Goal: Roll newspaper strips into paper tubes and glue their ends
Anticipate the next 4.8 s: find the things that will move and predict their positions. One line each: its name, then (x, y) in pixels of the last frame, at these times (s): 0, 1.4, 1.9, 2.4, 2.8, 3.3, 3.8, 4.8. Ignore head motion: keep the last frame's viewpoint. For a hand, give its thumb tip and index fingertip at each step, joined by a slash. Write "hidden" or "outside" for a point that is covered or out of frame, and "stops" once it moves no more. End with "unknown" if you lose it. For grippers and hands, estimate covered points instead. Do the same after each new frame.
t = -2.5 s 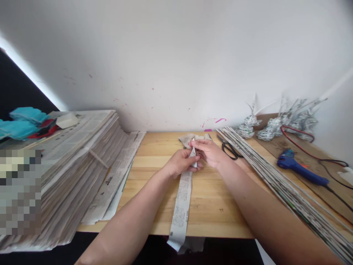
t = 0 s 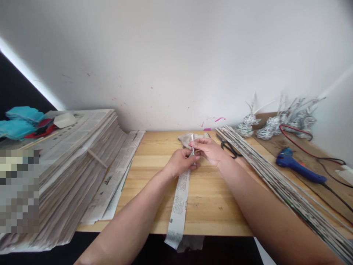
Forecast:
newspaper strip with rolled end: (182, 188) (183, 189) (183, 189) (183, 190) (183, 190) (182, 189) (184, 180) (188, 181)
left hand: (203, 157)/(200, 160) (203, 157)/(201, 165) (204, 162)/(203, 163) (202, 163)/(204, 164) (203, 165)/(204, 163) (202, 156)/(202, 162) (182, 141)/(187, 140) (187, 143)/(189, 142)
right hand: (190, 143)/(192, 146) (196, 136)/(193, 141) (199, 132)/(197, 139) (195, 134)/(199, 140) (193, 137)/(197, 143) (195, 133)/(196, 142) (183, 149)/(185, 149) (187, 147)/(188, 151)

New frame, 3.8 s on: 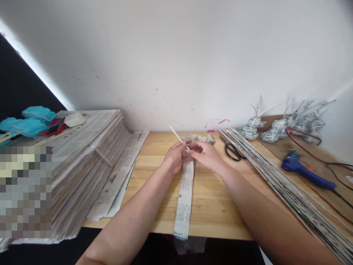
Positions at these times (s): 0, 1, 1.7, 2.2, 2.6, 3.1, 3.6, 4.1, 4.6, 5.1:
left hand: (186, 142)/(191, 141) (191, 144)/(192, 144) (191, 148)/(190, 143) (191, 148)/(190, 145) (190, 149)/(190, 145) (189, 148)/(189, 145) (186, 147)/(187, 143) (189, 144)/(187, 143) (184, 142)/(183, 140) (186, 145)/(187, 142)

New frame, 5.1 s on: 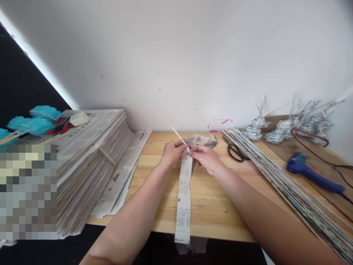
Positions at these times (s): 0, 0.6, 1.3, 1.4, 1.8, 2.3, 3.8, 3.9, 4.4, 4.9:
newspaper strip with rolled end: (185, 181) (181, 185) (187, 189) (187, 189) (184, 187) (184, 187) (182, 182) stops
left hand: (189, 145)/(189, 142) (191, 147)/(190, 143) (204, 162)/(201, 149) (204, 163)/(202, 152) (203, 160)/(202, 161) (201, 158)/(201, 157) (196, 153)/(197, 154) (196, 152)/(196, 154) (196, 150)/(194, 152) (195, 152)/(194, 152)
right hand: (187, 152)/(190, 153) (187, 158)/(191, 160) (195, 150)/(196, 153) (195, 150)/(198, 153) (194, 146)/(201, 152) (196, 152)/(198, 153) (195, 150)/(197, 152) stops

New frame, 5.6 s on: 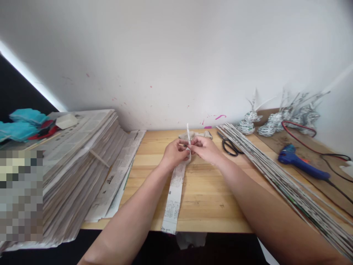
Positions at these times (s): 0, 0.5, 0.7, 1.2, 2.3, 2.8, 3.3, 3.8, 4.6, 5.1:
newspaper strip with rolled end: (178, 177) (181, 178) (181, 178) (182, 182) (187, 184) (190, 184) (194, 186) (193, 185) (182, 176) (183, 179)
left hand: (191, 152)/(189, 144) (194, 153)/(190, 145) (195, 154)/(190, 145) (198, 157)/(193, 150) (200, 157)/(197, 157) (203, 160)/(201, 158) (202, 165)/(203, 161) (206, 159)/(204, 160) (198, 158)/(197, 149) (198, 153)/(194, 144)
right hand: (188, 146)/(192, 146) (188, 145)/(190, 140) (188, 144)/(191, 141) (193, 144)/(186, 140) (189, 141)/(193, 145) (188, 140)/(192, 146) (188, 140)/(195, 146) (192, 135)/(195, 143) (192, 138)/(197, 143) (187, 143)/(195, 147)

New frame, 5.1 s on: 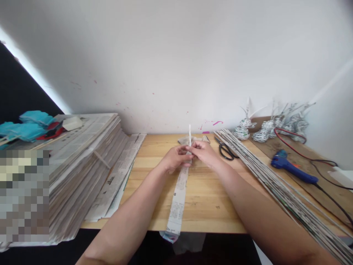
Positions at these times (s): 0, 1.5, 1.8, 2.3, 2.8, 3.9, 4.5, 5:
newspaper strip with rolled end: (181, 181) (185, 183) (189, 183) (186, 182) (189, 182) (189, 182) (192, 181) (194, 180)
left hand: (196, 156)/(192, 147) (200, 164)/(200, 165) (201, 164)/(202, 165) (200, 161)/(199, 163) (200, 162)/(202, 163) (202, 165)/(203, 165) stops
right hand: (186, 147)/(193, 151) (191, 145)/(188, 152) (193, 151)/(193, 154) (189, 147)/(189, 152) (192, 150)/(192, 153) (192, 150)/(193, 154) (195, 152)/(190, 155) (196, 154)/(195, 157)

